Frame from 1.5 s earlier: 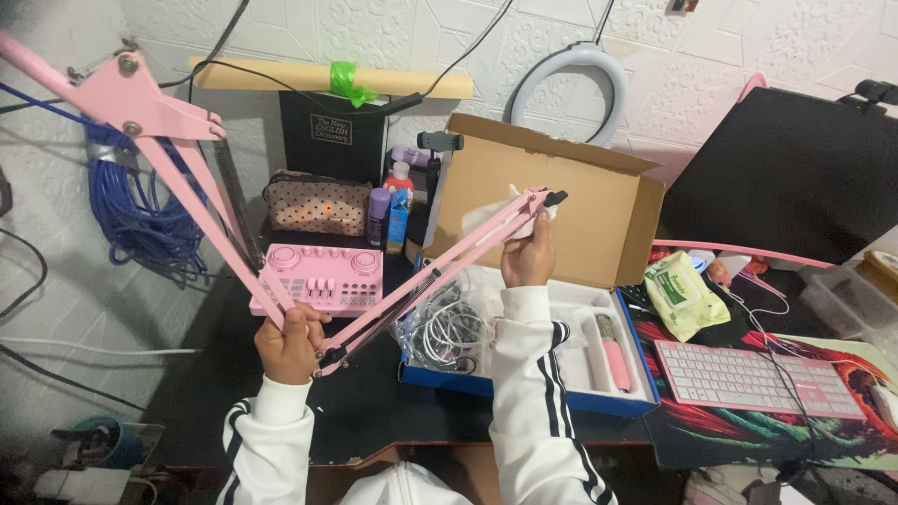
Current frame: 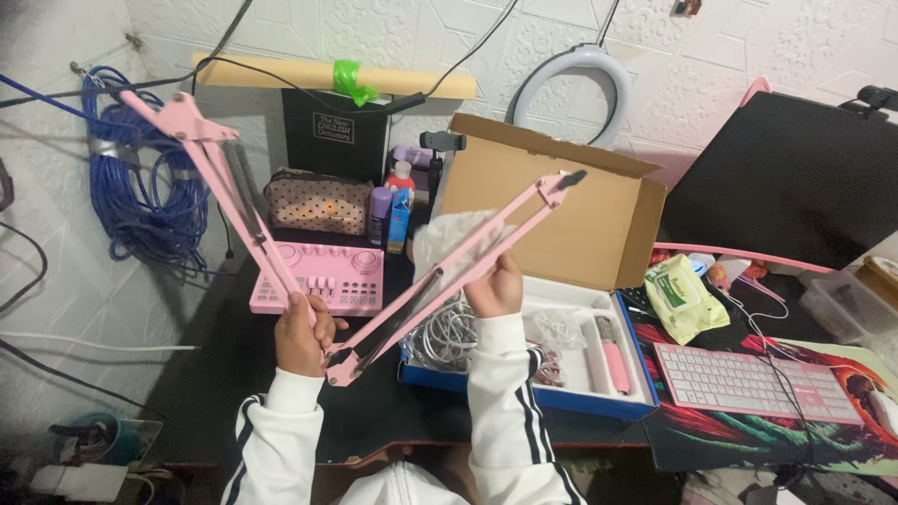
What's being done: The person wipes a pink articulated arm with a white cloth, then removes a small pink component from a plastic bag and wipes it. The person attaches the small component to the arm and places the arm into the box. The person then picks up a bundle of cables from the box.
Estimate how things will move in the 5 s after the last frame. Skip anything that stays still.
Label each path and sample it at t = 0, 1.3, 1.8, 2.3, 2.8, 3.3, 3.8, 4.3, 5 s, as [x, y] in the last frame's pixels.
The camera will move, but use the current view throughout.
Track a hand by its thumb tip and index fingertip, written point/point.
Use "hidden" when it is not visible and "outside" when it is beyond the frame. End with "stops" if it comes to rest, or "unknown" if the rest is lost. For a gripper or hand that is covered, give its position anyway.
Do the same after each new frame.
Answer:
pink articulated microphone arm: [275, 278] [302, 276] [290, 276] [304, 272] [394, 215] [498, 189] [508, 180] [494, 187] [484, 198]
white wiping cloth: [456, 238] [500, 234] [525, 237] [515, 243] [573, 328] [561, 351] [555, 348] [558, 346] [610, 378]
left hand: [290, 294]/[321, 309] [301, 303]/[326, 318] [288, 304]/[312, 320] [302, 295]/[325, 313] [379, 233]/[387, 253] [463, 214]/[459, 230] [477, 212]/[466, 222] [465, 227]/[449, 221] [462, 244]/[443, 211]
right hand: [507, 243]/[491, 225] [551, 235]/[543, 216] [546, 224]/[540, 202] [556, 225]/[539, 233] [608, 308]/[601, 316] [585, 346]/[579, 337] [572, 344]/[569, 336] [584, 343]/[577, 333] [643, 367]/[652, 359]

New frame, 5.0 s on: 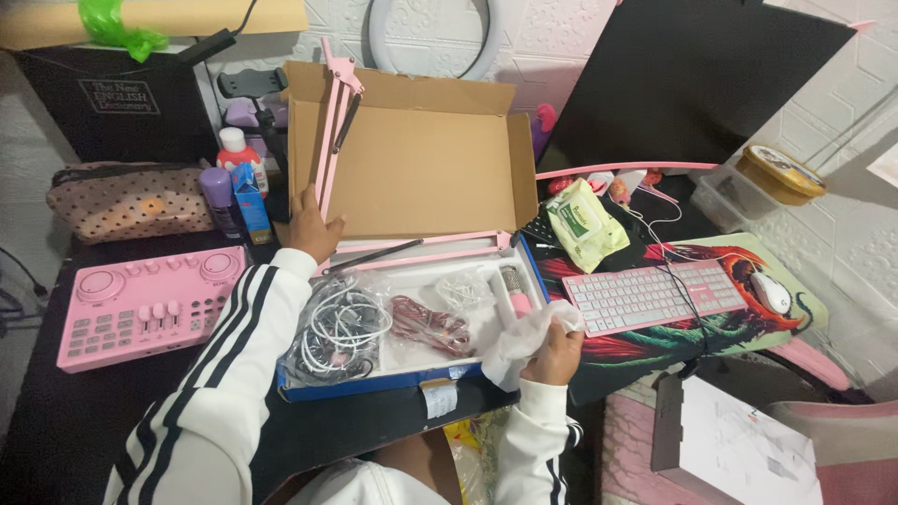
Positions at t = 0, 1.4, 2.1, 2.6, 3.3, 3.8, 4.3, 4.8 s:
pink articulated microphone arm: [326, 175] [308, 195] stops
white wiping cloth: [522, 344] [421, 364] [424, 366] [452, 356] [468, 334] stops
clear plastic bag: [338, 330] [333, 315] [369, 284] [391, 269] [394, 277] [386, 293] [393, 292] [404, 303]
bundle of black and white cables: [344, 323] [340, 324] [375, 292] [395, 284] [391, 289] [385, 306] [392, 304] [401, 317]
black microphone shock mount: hidden hidden hidden [425, 266] [403, 259] [396, 285] [391, 296] hidden
left hand: [342, 219]/[309, 183] [324, 301]/[325, 269] [343, 288]/[337, 252] [328, 240]/[342, 228] [369, 247]/[372, 233] [391, 258]/[389, 239] [402, 262]/[406, 266] [425, 288]/[432, 263]
right hand: [554, 320]/[562, 310] [406, 338]/[408, 331] [397, 317]/[401, 296] [437, 289]/[441, 267] [442, 265]/[451, 229] [426, 292]/[426, 247] [453, 282]/[459, 262] [448, 281]/[452, 268]

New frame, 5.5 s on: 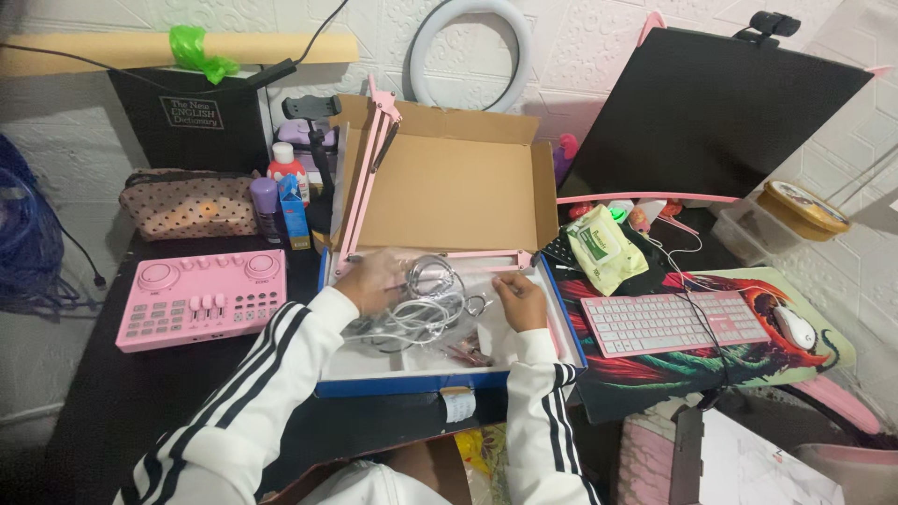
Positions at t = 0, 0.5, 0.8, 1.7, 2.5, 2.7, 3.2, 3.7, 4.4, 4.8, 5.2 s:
clear plastic bag: [425, 304] [427, 309] [426, 309] [412, 311] [426, 316] [429, 318] [413, 320] [429, 317] [419, 322] [430, 312] [430, 299]
small pink desk clamp: [403, 281] [382, 284] [386, 286] [376, 294] [376, 287] [370, 289] [356, 278] [347, 268] [361, 264] [359, 277] [337, 261]
bundle of black and white cables: [424, 309] [417, 310] [415, 311] [409, 315] [405, 309] [406, 311] [390, 314] [404, 302] [393, 310] stops
left hand: [401, 284]/[401, 281] [388, 299]/[387, 285] [386, 301]/[384, 285] [383, 308]/[385, 281] [363, 298]/[359, 275] [367, 297]/[363, 275] [367, 282]/[359, 263] [343, 270]/[337, 262] [357, 267]/[347, 251] [374, 285]/[370, 263] [356, 264]/[350, 242]
right hand: [497, 283]/[500, 282] [497, 287]/[501, 285] [497, 287]/[503, 287] [450, 282]/[467, 263] [447, 285]/[451, 286] [447, 288]/[452, 281] [408, 299]/[411, 270] [439, 290]/[441, 275] [410, 301]/[414, 283] [441, 288]/[443, 282] [436, 290]/[437, 283]

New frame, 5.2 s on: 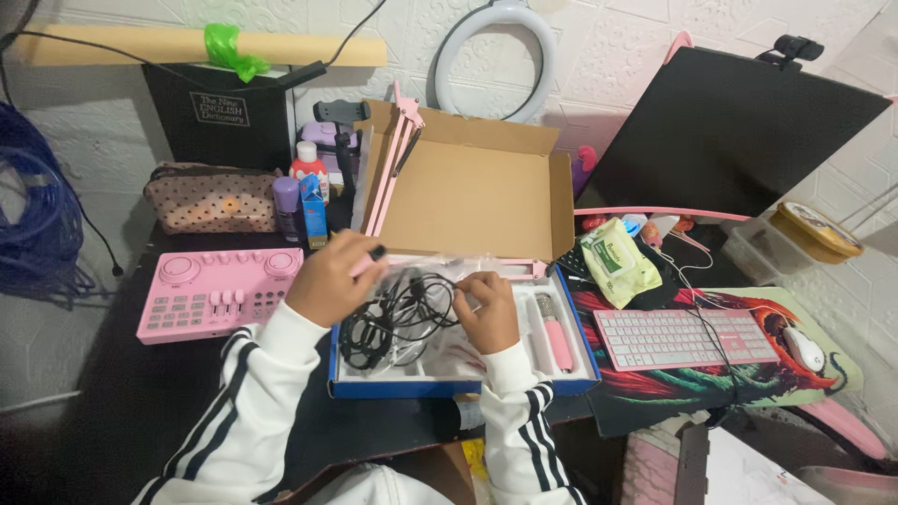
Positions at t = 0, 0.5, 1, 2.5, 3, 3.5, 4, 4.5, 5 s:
white wiping cloth: hidden hidden hidden hidden hidden hidden hidden [476, 257] [344, 263]
clear plastic bag: [452, 303] [472, 301] [465, 289] [471, 275] [477, 273] [469, 272] stops
small pink desk clamp: [366, 262] [362, 244] [383, 250] [362, 264] [366, 255] [371, 245] [361, 249] [361, 248] [339, 237]
bundle of black and white cables: [417, 309] [417, 308] [415, 314] [402, 324] [417, 312] [397, 312] [389, 302] [292, 304] [292, 304]
left hand: [385, 265]/[379, 243] [341, 229]/[352, 219] [376, 243]/[377, 230] [359, 260]/[360, 242] [357, 250]/[360, 233] [350, 230]/[364, 223] [371, 252]/[369, 232] [352, 237]/[358, 223] [361, 253]/[349, 221]
right hand: [458, 295]/[459, 288] [499, 281]/[502, 281] [483, 286]/[486, 278] [433, 297]/[432, 286] [454, 288]/[456, 280] [434, 295]/[433, 291] [447, 289]/[448, 284] [487, 241]/[504, 221] [368, 254]/[366, 225]

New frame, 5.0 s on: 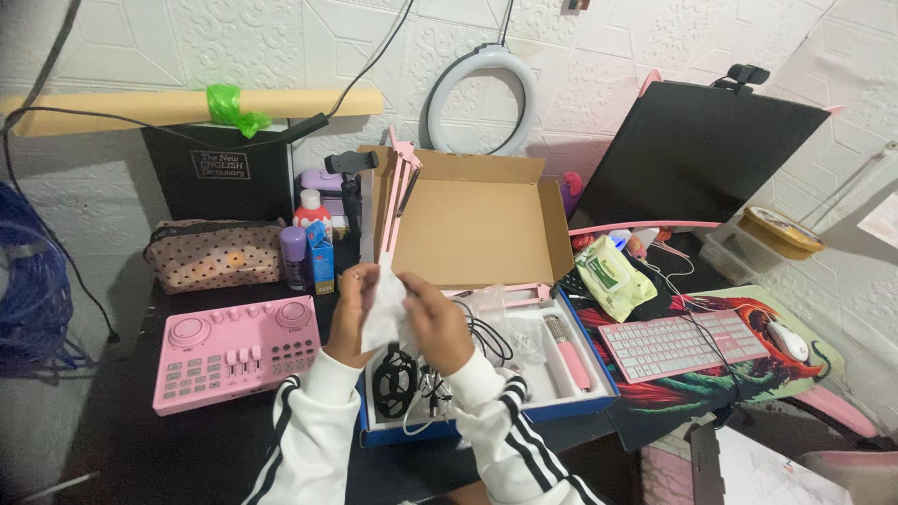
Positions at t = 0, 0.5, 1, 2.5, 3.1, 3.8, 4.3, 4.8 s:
white wiping cloth: [384, 311] [417, 292] [423, 309] [443, 291] [424, 299] [393, 315] [391, 319] [396, 314]
small pink desk clamp: [370, 285] [393, 291] [407, 296] [418, 321] [381, 312] [388, 293] stops
left hand: [392, 298]/[379, 269] [403, 296]/[389, 275] [424, 309]/[399, 286] [430, 323]/[421, 309] [395, 314]/[389, 301] [400, 303]/[382, 289] [406, 303]/[383, 283] [400, 299]/[380, 278]
right hand: [406, 300]/[401, 273] [417, 295]/[407, 276] [443, 287]/[417, 285] [456, 280]/[444, 272] [445, 284]/[428, 283] [393, 336]/[387, 310] [393, 333]/[387, 301] [398, 331]/[390, 303]

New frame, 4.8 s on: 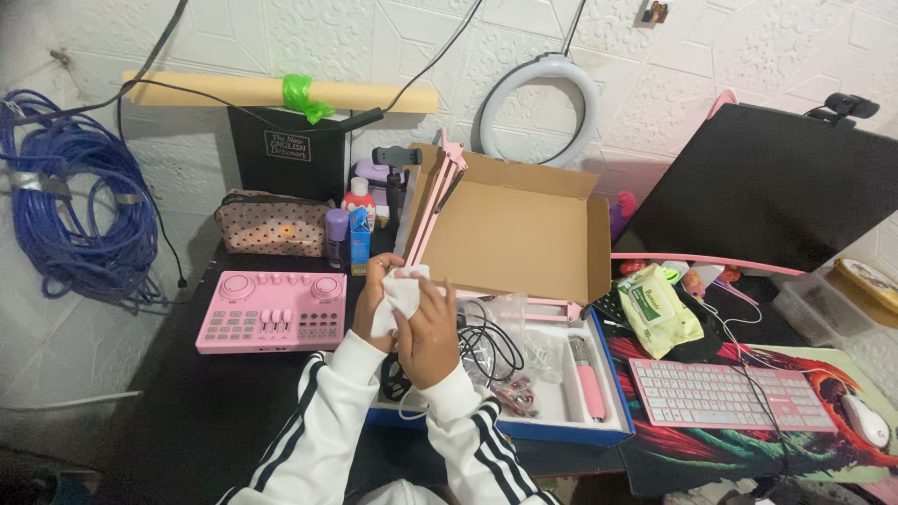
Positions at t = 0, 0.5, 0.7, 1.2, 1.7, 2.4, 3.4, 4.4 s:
white wiping cloth: [398, 296] [440, 298] [446, 297] [400, 297] [395, 302] [410, 297] [423, 339] [442, 298]
small pink desk clamp: [404, 272] [384, 288] [385, 290] [385, 289] [388, 294] [389, 283] [427, 297] [434, 275]
left hand: [411, 284]/[397, 262] [384, 272]/[385, 259] [388, 274]/[389, 261] [414, 291]/[390, 256] [413, 290]/[397, 253] [394, 273]/[385, 247] [413, 285]/[423, 275] [418, 312]/[421, 277]
right hand: [399, 312]/[394, 285] [478, 292]/[465, 275] [494, 289]/[486, 271] [404, 321]/[398, 292] [408, 318]/[400, 296] [399, 323]/[400, 299] [452, 292]/[426, 288] [432, 302]/[427, 285]

